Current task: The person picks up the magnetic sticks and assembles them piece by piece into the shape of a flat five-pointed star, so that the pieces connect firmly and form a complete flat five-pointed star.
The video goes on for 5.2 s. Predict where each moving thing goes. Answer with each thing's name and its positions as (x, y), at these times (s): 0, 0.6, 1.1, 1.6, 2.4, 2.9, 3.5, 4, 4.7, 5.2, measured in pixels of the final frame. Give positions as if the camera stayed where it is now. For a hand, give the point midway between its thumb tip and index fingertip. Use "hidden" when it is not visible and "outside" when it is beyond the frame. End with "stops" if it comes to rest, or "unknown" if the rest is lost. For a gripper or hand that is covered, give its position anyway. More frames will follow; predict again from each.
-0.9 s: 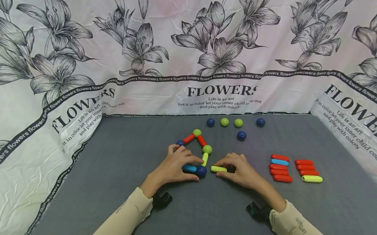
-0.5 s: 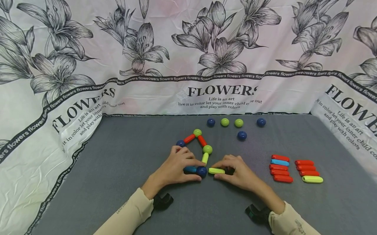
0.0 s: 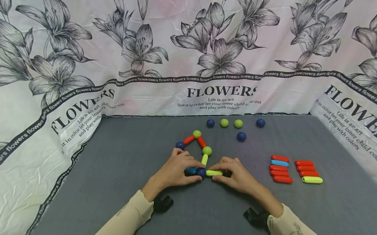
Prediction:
yellow magnetic stick: (214, 173) (212, 174) (209, 173) (208, 173) (208, 172) (209, 175) (210, 176) (213, 181) stops
red magnetic stick: (280, 159) (280, 159) (280, 159) (279, 158) (275, 155) (242, 158) (228, 165) (221, 167) (219, 166) (218, 167)
left hand: (206, 173) (208, 175) (206, 173) (206, 173) (207, 174) (207, 176) (208, 177) (210, 182) stops
right hand: (213, 173) (214, 171) (243, 153) (277, 153) (272, 154) (240, 159) (226, 165) (219, 167) stops

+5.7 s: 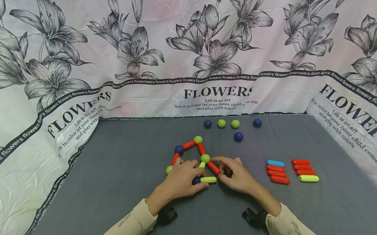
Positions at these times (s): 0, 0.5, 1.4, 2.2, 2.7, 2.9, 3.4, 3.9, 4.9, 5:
yellow magnetic stick: (209, 180) (208, 179) (208, 179) (204, 178) (203, 177) (203, 176) stops
red magnetic stick: (214, 168) (213, 169) (212, 169) (209, 169) (208, 167) (208, 166) (206, 164) stops
dark blue magnetic ball: (238, 136) (238, 136) (238, 136) (238, 136) (228, 147) (223, 157) (218, 169) (216, 172) stops
left hand: (210, 181) (209, 180) (209, 181) (205, 181) (204, 180) (204, 178) stops
right hand: (217, 167) (217, 168) (217, 167) (241, 137) (228, 146) (224, 155) (219, 169) (217, 172) stops

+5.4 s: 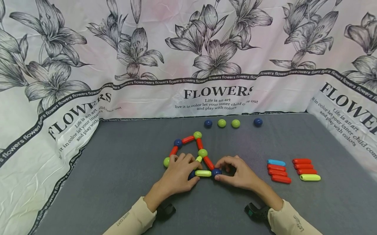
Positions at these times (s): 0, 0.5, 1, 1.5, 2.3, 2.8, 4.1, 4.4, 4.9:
yellow magnetic stick: (203, 174) (199, 177) (195, 177) (195, 177) (195, 177) (195, 177) (187, 183) stops
red magnetic stick: (209, 163) (206, 168) (205, 169) (205, 169) (205, 169) (205, 169) (198, 176) stops
dark blue magnetic ball: (216, 174) (212, 179) (207, 182) (206, 183) (207, 183) (207, 183) (197, 190) stops
light blue magnetic stick: (277, 163) (277, 163) (277, 163) (277, 163) (276, 163) (276, 163) (225, 165) (216, 167) (212, 167)
left hand: (204, 174) (205, 178) (199, 174) (199, 175) (197, 178) (197, 178) (196, 168) stops
right hand: (218, 172) (215, 177) (212, 177) (212, 177) (249, 155) (277, 160) (224, 167) (215, 168) (211, 168)

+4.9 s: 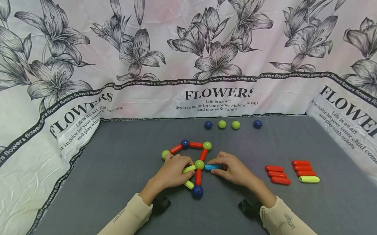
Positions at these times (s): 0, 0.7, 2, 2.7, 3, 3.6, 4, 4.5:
red magnetic stick: (274, 168) (274, 168) (274, 168) (274, 168) (269, 165) (238, 159) (222, 158) (217, 157)
right hand: (211, 168) (211, 167) (231, 162) (273, 165) (265, 164) (237, 160) (222, 160) (218, 158)

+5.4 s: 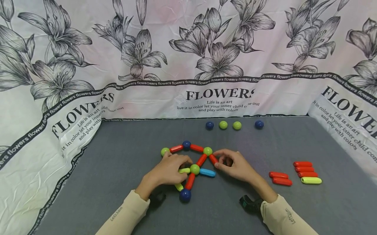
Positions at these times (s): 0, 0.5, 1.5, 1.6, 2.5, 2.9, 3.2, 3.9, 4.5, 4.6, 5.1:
yellow magnetic stick: (178, 186) hidden hidden hidden (171, 189) stops
red magnetic stick: (190, 181) (189, 181) hidden hidden (181, 187) stops
dark blue magnetic ball: (185, 195) (182, 196) (177, 199) stops
red magnetic stick: (214, 161) (211, 166) (210, 168) (210, 168) (209, 168) stops
dark blue magnetic ball: (259, 125) (259, 125) (259, 125) (259, 125) (259, 125) (259, 125) (258, 125) (237, 141) (222, 164) (221, 168) (215, 175)
left hand: (192, 169) (206, 175) (204, 176) (204, 176) (203, 168) (202, 168) (202, 168) (202, 168) (202, 176) stops
right hand: (217, 160) (213, 164) (211, 170) (211, 170) (241, 138) (265, 121) (258, 122) (237, 141) (223, 165) (221, 169) (216, 176)

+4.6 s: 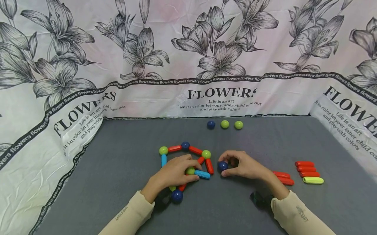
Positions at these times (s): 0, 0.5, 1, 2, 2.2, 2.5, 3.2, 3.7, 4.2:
red magnetic stick: (209, 166) (209, 165) (208, 164) (209, 164) (209, 165) (209, 164) (215, 172) (215, 172) (207, 159)
dark blue magnetic ball: (223, 167) (217, 175) (216, 175) (216, 175) (216, 177) (215, 176) (219, 185) (218, 185) (213, 170)
right hand: (222, 168) (218, 175) (216, 177) (216, 170) (218, 164) (218, 165) (217, 172) (217, 171) (216, 166)

